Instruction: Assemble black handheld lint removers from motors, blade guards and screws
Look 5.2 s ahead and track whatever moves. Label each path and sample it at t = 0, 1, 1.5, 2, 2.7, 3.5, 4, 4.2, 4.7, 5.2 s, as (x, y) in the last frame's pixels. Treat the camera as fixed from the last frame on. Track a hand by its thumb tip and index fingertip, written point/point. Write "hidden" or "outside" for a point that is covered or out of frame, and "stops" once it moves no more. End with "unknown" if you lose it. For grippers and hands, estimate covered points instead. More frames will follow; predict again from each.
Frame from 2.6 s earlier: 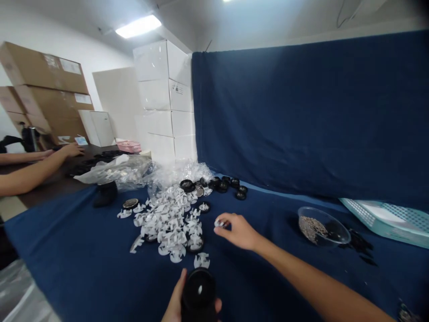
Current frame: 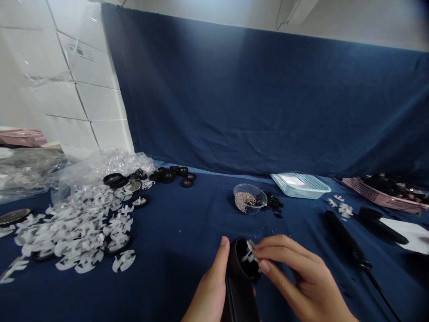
black lint remover body: (240, 279) (234, 281) (212, 277) (190, 272) outside (251, 284) (251, 257) (253, 262) (257, 307) (265, 287)
white plastic blade rotor: (250, 253) (244, 261) (219, 257) (196, 253) hidden hidden hidden hidden hidden hidden
round mesh blade guard: (187, 182) (187, 182) (184, 181) (216, 201) (288, 302) (264, 269) (259, 246) (261, 249) (271, 284) (269, 264)
right hand: (264, 266)/(255, 261) (266, 251)/(256, 228) (176, 182)/(180, 175) (210, 207)/(216, 199) outside (296, 290)/(264, 288) (262, 264)/(261, 228) (270, 270)/(264, 233) outside/(277, 309) (284, 299)/(275, 251)

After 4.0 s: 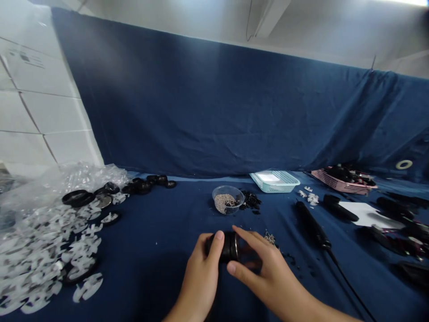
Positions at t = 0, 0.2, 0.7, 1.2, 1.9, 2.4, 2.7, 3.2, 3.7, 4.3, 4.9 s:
black lint remover body: (221, 259) (222, 263) (225, 307) (230, 286) (236, 316) (232, 290) (230, 284) (228, 274) (226, 270) (212, 306) (219, 265)
round mesh blade guard: (235, 247) (237, 252) (248, 297) (252, 281) (263, 313) (251, 279) (249, 277) (241, 260) (239, 260) (231, 279) (231, 268)
left hand: (221, 233)/(225, 241) (222, 233)/(227, 244) (237, 250)/(246, 283) (229, 249)/(233, 260) (241, 254)/(254, 282) (229, 249)/(238, 264) (231, 245)/(238, 262) (226, 242)/(231, 253) (221, 238)/(226, 248) (225, 245)/(235, 289) (216, 249)/(213, 247)
right hand: (231, 264)/(232, 229) (237, 268)/(232, 233) (268, 320)/(239, 305) (244, 294)/(238, 249) (286, 306)/outside (253, 303)/(247, 234) (261, 290)/(238, 250) (243, 260)/(238, 231) (242, 274)/(235, 234) (257, 302)/(234, 310) (231, 265)/(226, 246)

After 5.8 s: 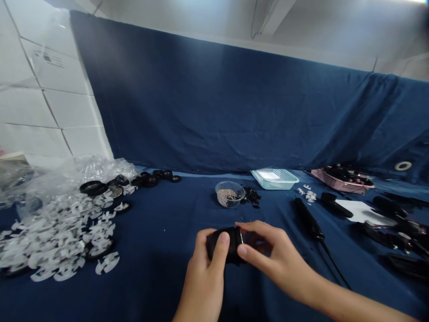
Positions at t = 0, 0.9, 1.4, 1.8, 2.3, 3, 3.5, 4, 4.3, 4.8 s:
black lint remover body: (227, 249) (233, 253) (231, 261) (268, 268) (315, 248) (313, 237) (306, 251) (301, 255) (295, 254) (268, 258)
round mesh blade guard: (240, 243) (246, 239) (243, 246) (268, 236) (298, 227) (292, 229) (290, 234) (284, 240) (279, 239) (261, 249)
left hand: (222, 230)/(223, 234) (231, 223)/(235, 233) (231, 227)/(235, 235) (250, 220)/(271, 249) (300, 248)/(312, 215) (301, 215)/(289, 233) (303, 265)/(299, 219) (293, 264)/(297, 212) (287, 250)/(289, 214) unknown
right hand: (240, 254)/(235, 229) (249, 261)/(240, 223) (255, 268)/(236, 230) (270, 260)/(256, 232) (321, 221)/(303, 222) (319, 255)/(315, 231) (314, 239)/(299, 228) (310, 233)/(293, 230) (303, 234)/(287, 231) unknown

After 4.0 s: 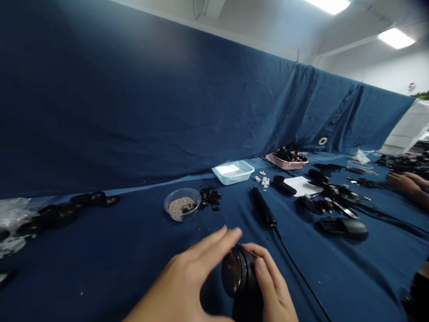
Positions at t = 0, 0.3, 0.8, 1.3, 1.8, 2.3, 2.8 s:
black lint remover body: (249, 288) (244, 286) (208, 321) outside (168, 299) outside outside
round mesh blade guard: (232, 272) (228, 269) (200, 307) outside (180, 305) hidden hidden
left hand: (238, 316)/(240, 235) (231, 296)/(233, 239) unknown

